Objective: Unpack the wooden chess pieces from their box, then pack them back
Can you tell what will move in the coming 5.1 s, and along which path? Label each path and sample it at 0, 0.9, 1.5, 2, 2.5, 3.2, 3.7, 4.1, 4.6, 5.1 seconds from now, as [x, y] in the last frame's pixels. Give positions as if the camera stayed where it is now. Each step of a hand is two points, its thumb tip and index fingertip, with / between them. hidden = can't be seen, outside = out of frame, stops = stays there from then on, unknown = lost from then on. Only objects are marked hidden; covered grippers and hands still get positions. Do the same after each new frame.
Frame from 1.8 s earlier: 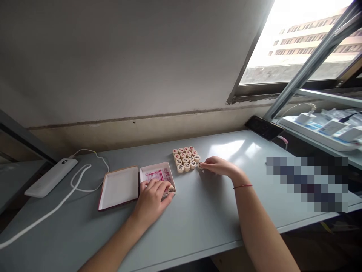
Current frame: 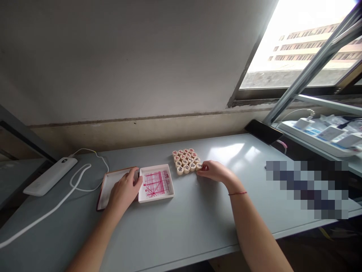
white square box tray: [156, 184] [156, 184] [156, 184] [156, 184] [156, 184] [158, 179] [159, 171] stops
folded red-lined chessboard sheet: [157, 184] [158, 185] [192, 192] [201, 191] stops
left hand: [139, 177]/[138, 171] [144, 184]/[147, 175] [129, 194]/[141, 192] unknown
right hand: [199, 173]/[205, 173] [161, 177]/[161, 175] [190, 181]/[191, 174] [201, 185]/[202, 179] [198, 188]/[197, 187] [170, 201]/[171, 204] [159, 208]/[164, 211] [166, 207]/[170, 212] [168, 203]/[173, 208] [168, 203]/[173, 207]

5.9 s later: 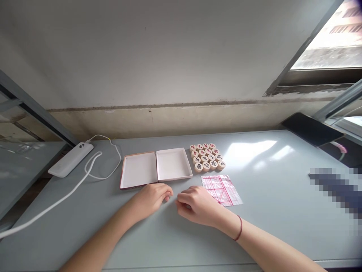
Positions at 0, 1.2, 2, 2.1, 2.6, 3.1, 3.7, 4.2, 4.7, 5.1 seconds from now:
white square box tray: [174, 165] [174, 165] [174, 165] [174, 165] [175, 184] [177, 186] [179, 191] stops
folded red-lined chessboard sheet: [221, 190] [221, 190] [221, 193] [221, 195] [181, 194] [177, 189] [178, 189] [180, 192] stops
round wooden chess piece, red character: [193, 147] [193, 147] [193, 147] [193, 147] [193, 147] [193, 147] [193, 147] [193, 147] [190, 147] [178, 151]
left hand: [163, 194]/[170, 202] [167, 195]/[173, 201] [164, 183]/[168, 179] [163, 183]/[168, 181] [161, 197]/[165, 199] [159, 167]/[163, 170] [160, 169]/[165, 169] [162, 169]/[167, 168] [166, 172]/[170, 170] [169, 170]/[168, 154]
right hand: [183, 203]/[189, 210] [191, 203]/[196, 208] [225, 183]/[221, 187] [222, 183]/[220, 187] [183, 181]/[183, 181] [177, 176]/[175, 180] [175, 183]/[176, 181] [182, 168]/[180, 163] [192, 149]/[189, 150] [175, 153]/[173, 146]

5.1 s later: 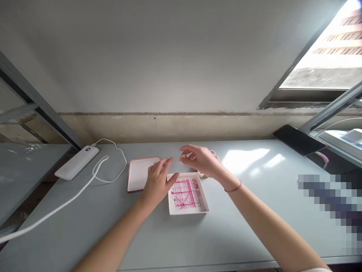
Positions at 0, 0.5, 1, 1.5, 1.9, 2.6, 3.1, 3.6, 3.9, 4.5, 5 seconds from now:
round wooden chess piece, red character: [184, 156] [190, 157] [185, 169] [172, 178] [171, 178] [171, 178] [171, 178] [171, 178] [171, 178] hidden hidden
round wooden chess piece, red character: [184, 160] [170, 171] [172, 180] hidden hidden hidden hidden hidden hidden hidden hidden
round wooden chess piece, red character: [201, 153] [201, 153] [201, 153] [201, 153] [200, 152] [198, 150] [185, 170] [189, 171] [180, 179] [177, 181] [177, 181]
left hand: [176, 173]/[175, 159] [170, 174]/[175, 172] [170, 183]/[174, 177] [168, 184]/[172, 176] [172, 183]/[174, 173] [173, 180]/[171, 169] [181, 178]/[185, 170] [179, 181]/[179, 181] [172, 182]/[176, 173] [178, 184]/[179, 174] [177, 185]/[177, 181]
right hand: [181, 158]/[179, 152] [187, 158]/[188, 156] [185, 173]/[178, 169] [175, 181]/[176, 181] [197, 159]/[193, 158] [198, 153]/[197, 148] [184, 174]/[181, 166] [190, 175]/[183, 168] [181, 184]/[178, 180] [187, 174]/[186, 169] [204, 154]/[204, 151]

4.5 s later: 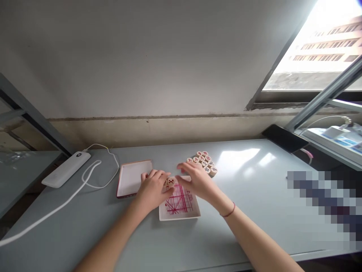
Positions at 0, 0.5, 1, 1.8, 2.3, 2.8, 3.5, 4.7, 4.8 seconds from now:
round wooden chess piece, red character: [199, 153] [199, 152] [196, 147] [194, 168] [179, 185] stops
round wooden chess piece, red character: hidden hidden [196, 151] [179, 186] hidden hidden hidden hidden hidden
round wooden chess piece, red character: [205, 153] [205, 153] [205, 153] [205, 153] [205, 153] [205, 153] [204, 153] [190, 173] [189, 174]
left hand: [171, 187]/[172, 177] [170, 188]/[170, 183] [174, 188]/[171, 173] [178, 190]/[179, 191] [175, 188]/[176, 181] [177, 191]/[179, 179] [178, 192]/[179, 181] [187, 193]/[187, 193] [186, 193]/[187, 190]
right hand: [179, 176]/[178, 171] [196, 156]/[197, 153] [192, 150]/[192, 145] [192, 170]/[190, 167] [180, 189]/[176, 184] [184, 185]/[181, 181] [204, 152]/[205, 153] [190, 176]/[191, 173] [191, 178]/[190, 175]

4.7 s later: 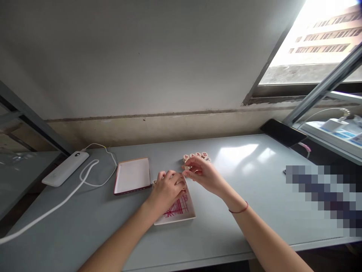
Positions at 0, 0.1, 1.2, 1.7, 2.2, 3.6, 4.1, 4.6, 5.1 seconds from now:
round wooden chess piece, red character: [186, 169] [185, 171] [180, 178] stops
round wooden chess piece, red character: [186, 157] [186, 157] [186, 157] [184, 156] [165, 182] [159, 189] stops
left hand: [183, 189]/[182, 189] [181, 189]/[183, 186] [159, 186]/[160, 179] [173, 222]/[167, 221] [164, 192]/[165, 178] [149, 182]/[157, 181] unknown
right hand: [184, 172]/[186, 169] [185, 174]/[185, 172] [186, 160]/[186, 157] [187, 160]/[183, 156] [163, 187]/[161, 180] [162, 192]/[157, 194] [168, 187]/[165, 188] [176, 175]/[171, 173] [191, 155]/[191, 153]

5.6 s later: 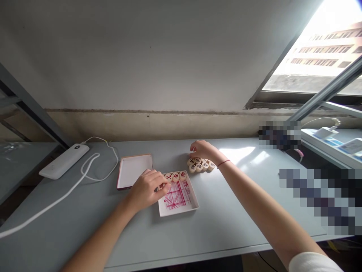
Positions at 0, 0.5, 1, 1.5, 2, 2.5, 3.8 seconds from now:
round wooden chess piece, red character: [192, 153] [173, 173] [187, 169] [171, 184] [171, 185] hidden hidden
round wooden chess piece, red character: hidden [171, 177] [170, 187] hidden hidden hidden hidden
round wooden chess piece, red character: [201, 154] [201, 154] [201, 154] [201, 154] [201, 154] [200, 153] [194, 162]
left hand: [167, 183]/[166, 189] [170, 183]/[173, 172] [169, 192]/[171, 193] [164, 189]/[171, 176] [164, 188]/[171, 176] [178, 179]/[179, 175] [177, 188]/[181, 189]
right hand: [191, 155]/[191, 152] [171, 178]/[171, 175] [186, 170]/[183, 167] [172, 190]/[171, 192] [171, 192]/[172, 189] [199, 153]/[200, 151] [193, 164]/[192, 162]

